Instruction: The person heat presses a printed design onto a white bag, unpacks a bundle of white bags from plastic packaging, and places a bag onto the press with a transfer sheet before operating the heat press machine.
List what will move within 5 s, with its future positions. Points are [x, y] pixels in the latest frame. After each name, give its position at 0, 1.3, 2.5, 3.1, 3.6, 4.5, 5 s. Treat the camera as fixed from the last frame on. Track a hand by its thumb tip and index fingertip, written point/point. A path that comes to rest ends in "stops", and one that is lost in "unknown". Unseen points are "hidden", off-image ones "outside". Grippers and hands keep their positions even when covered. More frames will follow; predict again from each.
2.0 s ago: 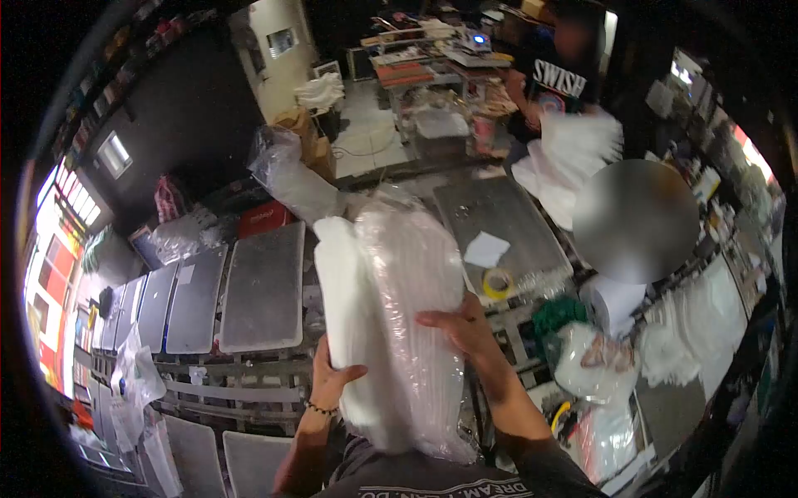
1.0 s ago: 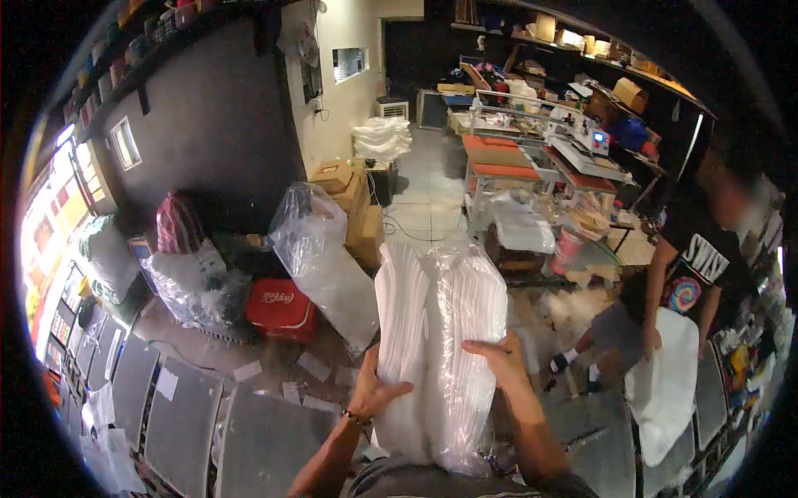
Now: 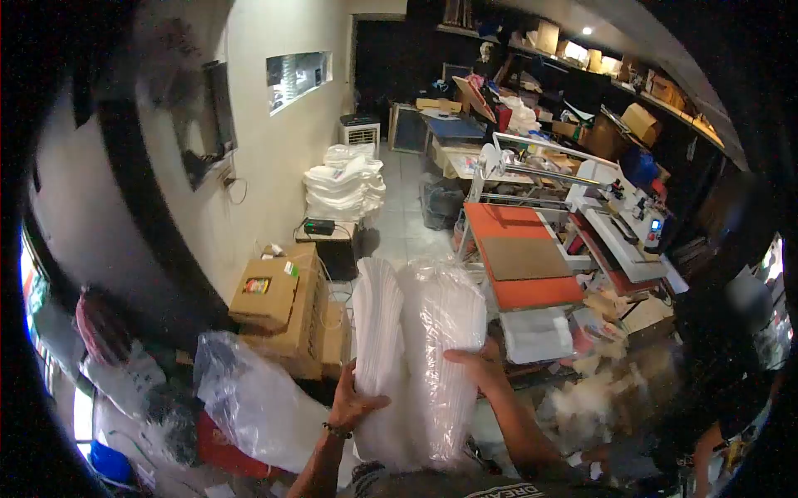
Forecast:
thin stack of white bags: [378, 355] [392, 112] [402, 94] [436, 82] [440, 87] stops
thick stack of white bags: [443, 355] [414, 113] [420, 85] [440, 87] [437, 90] [442, 95] [444, 100]
clear plastic packaging: [443, 349] [415, 112] [421, 85] [439, 88] [438, 90] [443, 94] [445, 100]
left hand: [388, 403]/[363, 363] [393, 131]/[387, 127] [396, 98]/[394, 98] [439, 91]/[441, 87] [444, 104]/[447, 106] [445, 93]/[445, 92] [442, 87]/[443, 86]
right hand: [447, 356]/[455, 340] [415, 113]/[418, 113] [420, 86]/[423, 86] [434, 83]/[447, 87] [430, 85]/[442, 86] [452, 90]/[452, 93] [457, 96]/[457, 99]

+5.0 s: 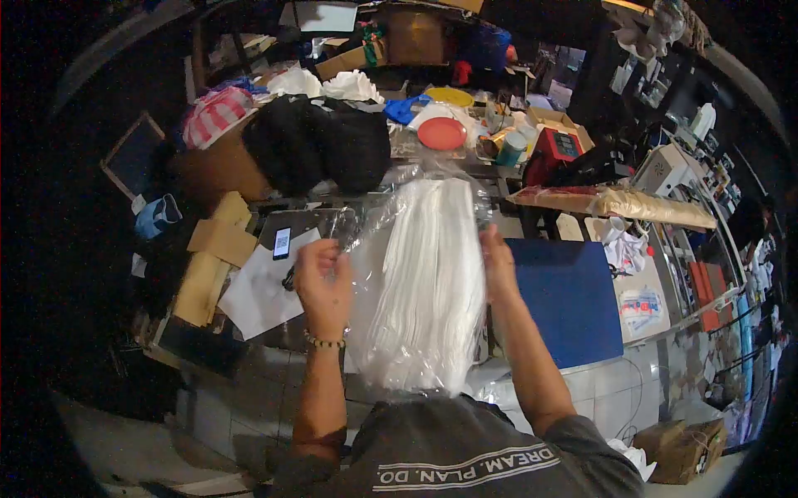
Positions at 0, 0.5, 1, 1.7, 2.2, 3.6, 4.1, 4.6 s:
thick stack of white bags: [424, 284] [401, 288] [376, 287] [328, 268] [308, 303] [330, 238] [397, 221] [410, 297]
clear plastic packaging: [418, 280] [407, 281] [380, 279] [344, 259] [357, 295] [496, 412] [500, 447] [448, 416]
left hand: [357, 261]/[338, 249] [427, 240]/[368, 219] [384, 240]/[369, 242] [278, 278]/[284, 272] [256, 328]/[265, 320] [251, 197]/[264, 190] [309, 151]/[336, 144] [366, 256]/[375, 261]
right hand: [491, 229]/[476, 235] [433, 237]/[425, 240] [433, 199]/[414, 211] [427, 165]/[427, 176] [406, 196]/[404, 198] [554, 449]/[563, 435] [559, 476]/[575, 478] [496, 402]/[529, 369]

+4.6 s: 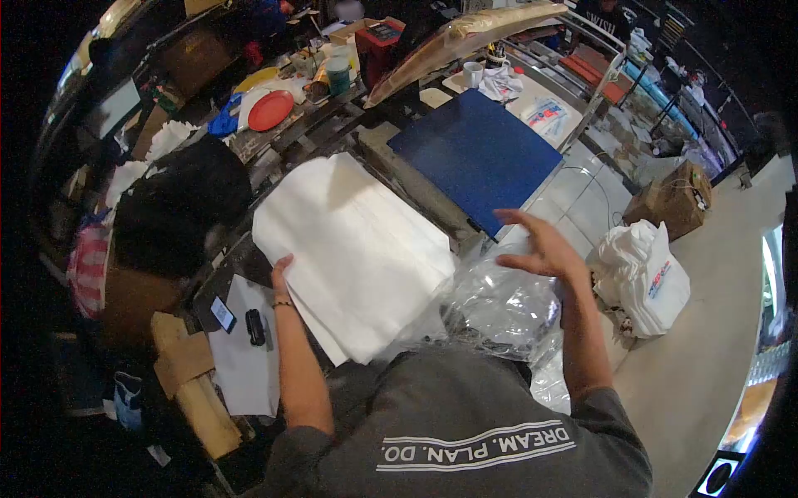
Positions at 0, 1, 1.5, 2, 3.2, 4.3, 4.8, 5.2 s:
thick stack of white bags: [353, 253] [346, 254] [349, 240] [369, 241] hidden hidden hidden hidden
clear plastic packaging: [496, 305] [496, 305] [496, 305] [583, 267] [692, 138] [707, 109] [712, 124] [719, 153]
left hand: [289, 254]/[300, 252] [298, 271]/[270, 282] [310, 256]/[281, 259] [318, 250]/[275, 231] [661, 159]/[666, 138] [693, 130]/[695, 126] [702, 137]/[703, 138] [712, 166]/[711, 167]
right hand: [503, 264]/[503, 216] [424, 271]/[412, 227] [422, 246]/[421, 213] [518, 234]/[519, 240] [666, 170]/[662, 168] [692, 130]/[688, 130] [707, 144]/[706, 150] [702, 169]/[705, 170]

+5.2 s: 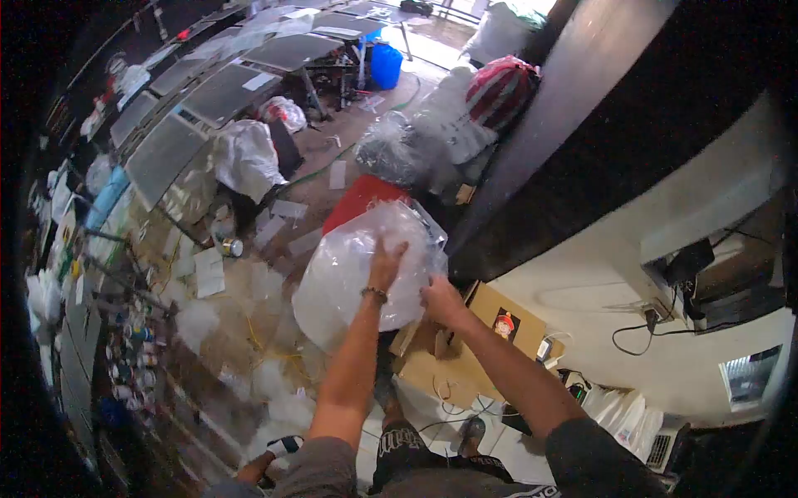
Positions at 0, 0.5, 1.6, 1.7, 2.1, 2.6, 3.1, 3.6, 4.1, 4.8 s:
left hand: [405, 253]/[390, 239] [409, 314]/[412, 297] [539, 494]/[541, 486] [552, 496]/[555, 488] outside outside outside outside outside unknown
right hand: [425, 306]/[420, 290] [428, 314]/[427, 305] outside outside outside outside outside unknown

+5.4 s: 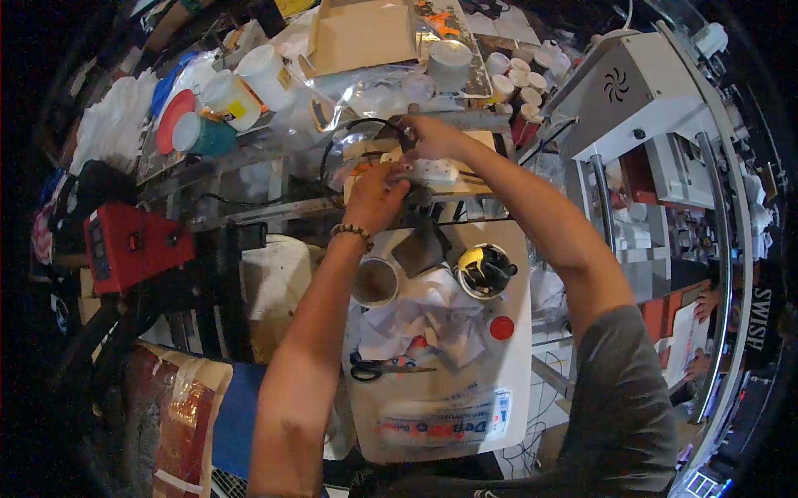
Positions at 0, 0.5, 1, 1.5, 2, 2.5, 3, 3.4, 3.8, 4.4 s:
black power plug with cord: [407, 138] [403, 134] [401, 141] [400, 154] [352, 326] hidden hidden hidden hidden hidden
left hand: [400, 177]/[393, 162] [399, 189]/[397, 173] [394, 243]/[389, 225] [416, 434]/[417, 424] [316, 492]/[310, 481] [278, 488]/[256, 476] [180, 455]/[171, 450] [158, 428]/[159, 427] [137, 416]/[138, 414] [120, 384]/[115, 380]
right hand: [407, 163]/[398, 130] [398, 153]/[402, 142] [404, 169]/[407, 154] [392, 160]/[395, 139] [312, 474]/[308, 465] [258, 485]/[246, 467] [256, 485]/[244, 468] [250, 475]/[246, 459] [164, 450]/[163, 438] [154, 428]/[160, 419]

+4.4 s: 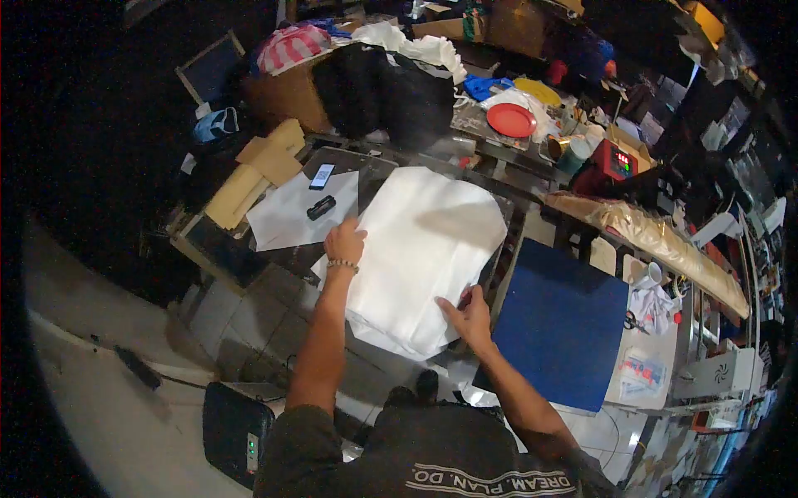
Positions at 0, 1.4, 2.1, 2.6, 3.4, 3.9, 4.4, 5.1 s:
single white tote bag: [421, 255] [550, 331] [545, 331] [554, 332] stops
printed transfer sheet: [642, 375] [642, 375] [643, 371] [638, 369] [641, 369] [637, 369] [650, 370] [562, 329]
left hand: [364, 235]/[355, 226] [515, 324]/[507, 313] [529, 330]/[518, 310] [549, 343]/[552, 316] [580, 369]/[587, 344] [579, 368]/[587, 343] [575, 364]/[583, 339] [541, 322]/[539, 299]
right hand: [440, 303]/[465, 297] [585, 412]/[565, 406] [621, 380]/[629, 376] [628, 376]/[632, 373] [635, 375]/[634, 381] [641, 375]/[642, 380] [646, 385]/[652, 381] [565, 357]/[578, 336]

